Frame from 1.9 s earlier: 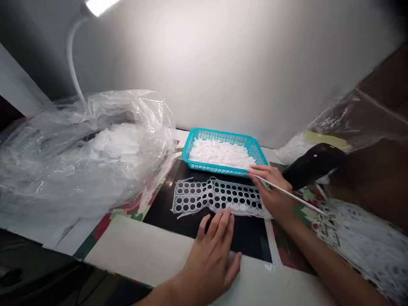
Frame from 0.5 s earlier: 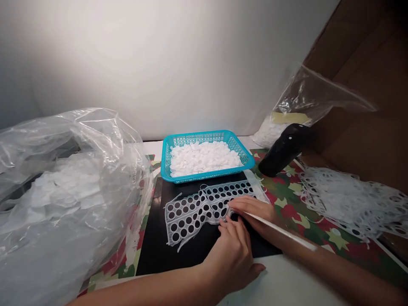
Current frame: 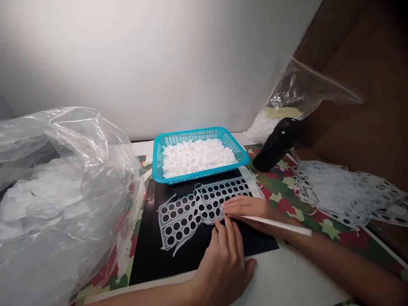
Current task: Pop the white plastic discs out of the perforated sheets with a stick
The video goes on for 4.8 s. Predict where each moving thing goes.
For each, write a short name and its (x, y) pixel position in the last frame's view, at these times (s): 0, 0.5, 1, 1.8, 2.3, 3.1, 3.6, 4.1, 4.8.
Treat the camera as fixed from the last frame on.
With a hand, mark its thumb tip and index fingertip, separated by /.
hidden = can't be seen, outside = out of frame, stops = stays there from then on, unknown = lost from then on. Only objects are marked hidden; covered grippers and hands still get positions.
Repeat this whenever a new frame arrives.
thin white stick: (274, 223) (262, 206) (267, 206) (275, 220) (277, 209) (281, 218) (281, 206) stops
left hand: (255, 257)/(235, 223) (255, 261)/(237, 222) (253, 258)/(235, 222) (251, 259)/(234, 234) (254, 259)/(238, 227) (253, 259)/(237, 234) (253, 263)/(238, 237) (254, 255)/(247, 229) (255, 259)/(245, 223)
right hand: (235, 218)/(223, 215) (231, 207)/(222, 207) (235, 215)/(227, 213) (237, 204)/(225, 202) (243, 206)/(233, 206) (240, 214)/(231, 214) (244, 193)/(234, 192) (245, 208)/(237, 209) (246, 211)/(237, 211)

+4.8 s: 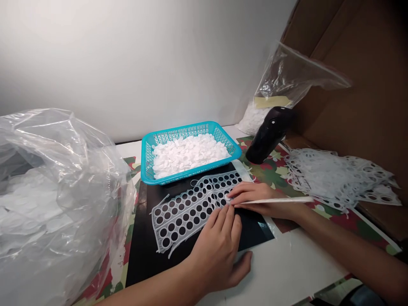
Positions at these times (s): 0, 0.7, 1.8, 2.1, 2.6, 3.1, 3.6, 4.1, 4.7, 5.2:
thin white stick: (274, 201) (279, 204) (272, 188) (275, 190) (280, 195) (285, 217) (281, 203) (288, 200) (286, 198) (284, 191)
left hand: (252, 252)/(240, 218) (254, 257)/(239, 225) (253, 255)/(242, 217) (253, 252)/(242, 216) (255, 255)/(241, 215) (260, 261)/(242, 214) (260, 260)/(243, 213) (261, 261)/(241, 211) (262, 265)/(253, 223) (263, 263)/(251, 215)
right hand: (240, 206)/(231, 207) (243, 185)/(231, 183) (240, 198)/(235, 199) (244, 201)/(239, 202) (246, 204)/(239, 205) (248, 205)/(233, 200) (246, 202)/(236, 204) (249, 190)/(237, 189) (251, 200)/(241, 202) (251, 201)/(242, 201)

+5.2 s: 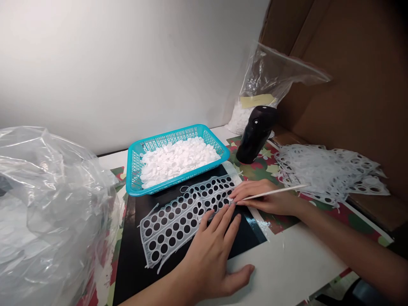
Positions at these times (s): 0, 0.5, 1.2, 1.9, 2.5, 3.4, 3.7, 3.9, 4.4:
thin white stick: (272, 192) (279, 216) (266, 182) (277, 205) (277, 196) (289, 174) (276, 195) (278, 199) (271, 196)
left hand: (255, 270)/(243, 218) (258, 272)/(241, 216) (256, 265)/(240, 215) (253, 262)/(237, 215) (252, 262)/(238, 215) (253, 263)/(237, 214) (252, 261)/(237, 214) (252, 261)/(239, 214) (250, 260)/(235, 211)
right hand: (241, 204)/(233, 205) (242, 203)/(228, 203) (237, 193)/(233, 196) (241, 202)/(231, 204) (242, 200)/(233, 202) (246, 180)/(241, 182) (241, 201)/(232, 201) (241, 203)/(232, 203) (237, 197)/(230, 200)

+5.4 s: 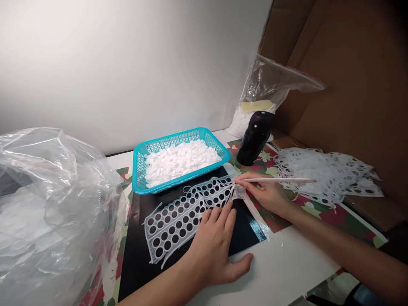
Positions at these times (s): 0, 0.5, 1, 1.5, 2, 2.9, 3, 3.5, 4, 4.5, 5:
thin white stick: (275, 180) (260, 181) (265, 188) (264, 198) (263, 196) (262, 197) (262, 196) (268, 184) (262, 186) (266, 194) (268, 196)
perforated white plastic sheet: (192, 210) (187, 207) (188, 206) (186, 202) (185, 202) (183, 207) (181, 208) (207, 207) (199, 209) (191, 208) (188, 210)
left hand: (252, 260)/(238, 214) (229, 198)/(226, 196) (229, 196)/(224, 191) (223, 197)/(219, 193) (216, 190)/(213, 189) (210, 183)/(209, 185) (208, 182)/(207, 182) (213, 182)/(209, 187) (201, 176)/(199, 163) (233, 220)/(239, 210) (235, 227)/(240, 214)
right hand: (239, 181)/(235, 185) (232, 193)/(230, 197) (244, 199)/(237, 201) (244, 203)/(235, 206) (244, 202)/(236, 207) (244, 202)/(239, 209) (244, 202)/(239, 209) (246, 198)/(239, 202) (243, 204)/(236, 203) (241, 206)/(234, 207) (241, 206)/(234, 208)

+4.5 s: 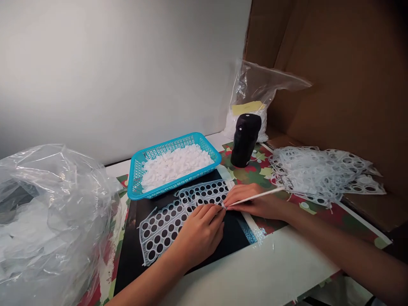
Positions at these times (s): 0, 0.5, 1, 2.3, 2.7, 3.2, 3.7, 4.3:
thin white stick: (255, 196) (256, 198) (267, 229) (258, 196) (256, 212) (263, 205) (259, 192) (267, 198)
left hand: (223, 223)/(229, 213) (225, 230)/(231, 217) (224, 233)/(228, 223) (216, 208)/(210, 208) (213, 204)/(215, 211) (213, 209)/(211, 217) (218, 208)/(215, 210) (207, 210)/(204, 217)
right hand: (230, 209)/(224, 210) (231, 209)/(224, 211) (232, 214)/(221, 215) (222, 201)/(218, 205) (220, 205)/(211, 204) (226, 194)/(218, 196) (223, 199)/(218, 202) (226, 196)/(220, 199)

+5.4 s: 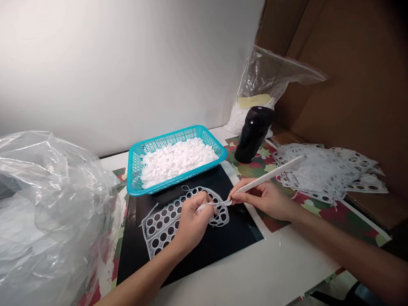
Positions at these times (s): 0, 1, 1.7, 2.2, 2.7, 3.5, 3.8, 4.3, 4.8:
thin white stick: (266, 177) (255, 181) (260, 177) (256, 182) (255, 182) (285, 201) (293, 244) (283, 238) (269, 246)
left hand: (210, 207)/(204, 217) (216, 210)/(210, 204) (222, 200)/(215, 194) (221, 200)/(215, 198) (222, 219)/(218, 211) (229, 227)/(234, 224) (229, 209)/(238, 210) (223, 206)/(210, 218) (221, 206)/(226, 202)
right hand: (233, 196)/(230, 200) (233, 205)/(233, 208) (235, 195)/(231, 197) (229, 201)/(225, 202) (240, 215)/(239, 216) (241, 201)/(233, 204) (247, 213)/(231, 210) (245, 218)/(230, 210) (241, 219)/(229, 219)

